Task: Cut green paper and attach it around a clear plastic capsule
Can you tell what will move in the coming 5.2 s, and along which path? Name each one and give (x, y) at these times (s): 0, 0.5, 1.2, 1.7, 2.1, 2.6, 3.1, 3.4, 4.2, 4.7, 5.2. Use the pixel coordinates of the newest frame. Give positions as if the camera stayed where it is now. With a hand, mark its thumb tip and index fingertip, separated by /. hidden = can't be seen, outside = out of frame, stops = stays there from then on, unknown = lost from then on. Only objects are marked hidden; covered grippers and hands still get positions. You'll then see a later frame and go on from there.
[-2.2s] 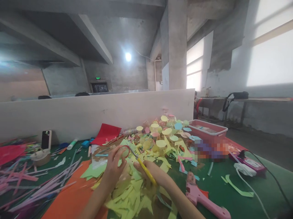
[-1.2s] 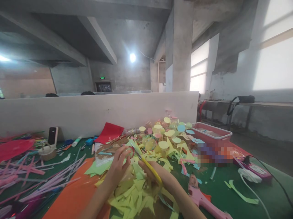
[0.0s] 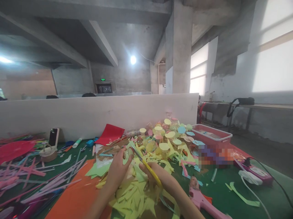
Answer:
small light green paper piece: (130, 147) (133, 147) (133, 147) (133, 147) (133, 147) (134, 146) (135, 146) (135, 145) (136, 147) (135, 150) (135, 152)
left hand: (131, 155)/(128, 150) (132, 156)/(130, 150) (132, 157)/(130, 151) (132, 158)/(133, 151) (132, 159)/(134, 151) (130, 158)/(134, 151) (130, 159)/(135, 153) (130, 159)/(135, 153) (128, 160)/(134, 155) (126, 160)/(133, 157) (123, 160)/(131, 158)
right hand: (139, 166)/(148, 175) (140, 164)/(147, 176) (141, 168)/(151, 175) (141, 167)/(151, 174) (140, 168)/(150, 174) (142, 167)/(152, 173) (141, 169)/(150, 174) (140, 169)/(149, 174) (139, 172)/(147, 174) (139, 171)/(148, 176) (138, 170)/(149, 177)

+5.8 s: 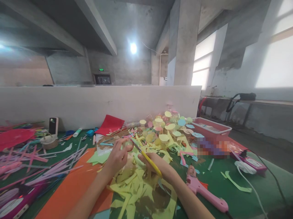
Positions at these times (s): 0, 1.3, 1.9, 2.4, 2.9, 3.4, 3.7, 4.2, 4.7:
clear plastic capsule: (128, 145) (128, 145) (131, 145) (130, 145) (130, 145) (130, 145) (131, 145) (136, 149) (142, 153)
left hand: (124, 149)/(131, 148) (123, 149)/(131, 148) (124, 150)/(133, 151) (125, 149)/(133, 151) (124, 149)/(133, 150) (124, 150)/(133, 151) (125, 150)/(134, 149) (132, 151)/(138, 146) (141, 157)/(139, 150)
right hand: (138, 157)/(147, 164) (137, 157)/(148, 163) (138, 156)/(145, 161) (137, 158)/(145, 164) (138, 155)/(145, 164) (139, 154)/(150, 163) (140, 153)/(148, 163) (150, 160)/(155, 160) (149, 155)/(144, 145)

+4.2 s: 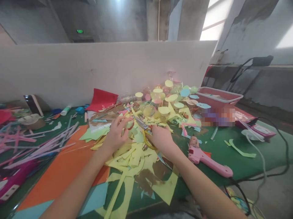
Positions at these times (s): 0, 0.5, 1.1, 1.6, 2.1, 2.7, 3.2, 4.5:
clear plastic capsule: (130, 124) (137, 128) (138, 131) (137, 135) (137, 136) (134, 139) (133, 139) (144, 120)
bunch of yellow paper scraps: (130, 157) (130, 157) (130, 157) (130, 157) (130, 157) (130, 157) (130, 157) (131, 136)
left hand: (125, 127)/(132, 121) (135, 132)/(133, 126) (137, 134)/(138, 130) (139, 137)/(140, 132) (99, 120)/(100, 121) (102, 134)/(99, 132) (95, 131)/(98, 129) (123, 130)/(132, 131)
right hand: (147, 134)/(152, 134) (145, 130)/(139, 119) (142, 136)/(139, 126) (137, 142)/(138, 134) (135, 140)/(135, 127) (130, 147)/(132, 131) (131, 145)/(132, 130) (143, 123)/(148, 113)

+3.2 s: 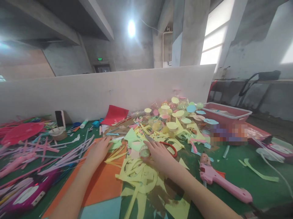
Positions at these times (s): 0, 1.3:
clear plastic capsule: (145, 152) (156, 135)
bunch of yellow paper scraps: (137, 172) (143, 149)
left hand: (110, 143)/(112, 142) (136, 143)/(144, 145)
right hand: (143, 158)/(144, 143) (155, 138)/(158, 128)

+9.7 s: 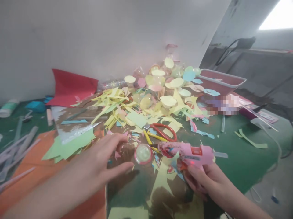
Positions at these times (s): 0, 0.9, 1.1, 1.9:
pink hot glue gun: (190, 155) (185, 163) stops
left hand: (127, 164)/(125, 144) (146, 165)/(144, 150) stops
right hand: (184, 163)/(193, 187) (174, 172)/(162, 159) (173, 171)/(162, 159) (175, 174)/(165, 165)

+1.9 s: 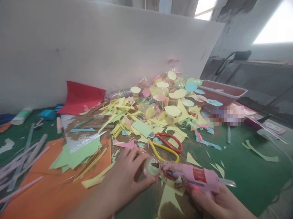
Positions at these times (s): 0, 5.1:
clear plastic capsule: (152, 167) (216, 64)
pink hot glue gun: (195, 178) (186, 151)
right hand: (186, 188)/(173, 177) (227, 63)/(225, 50)

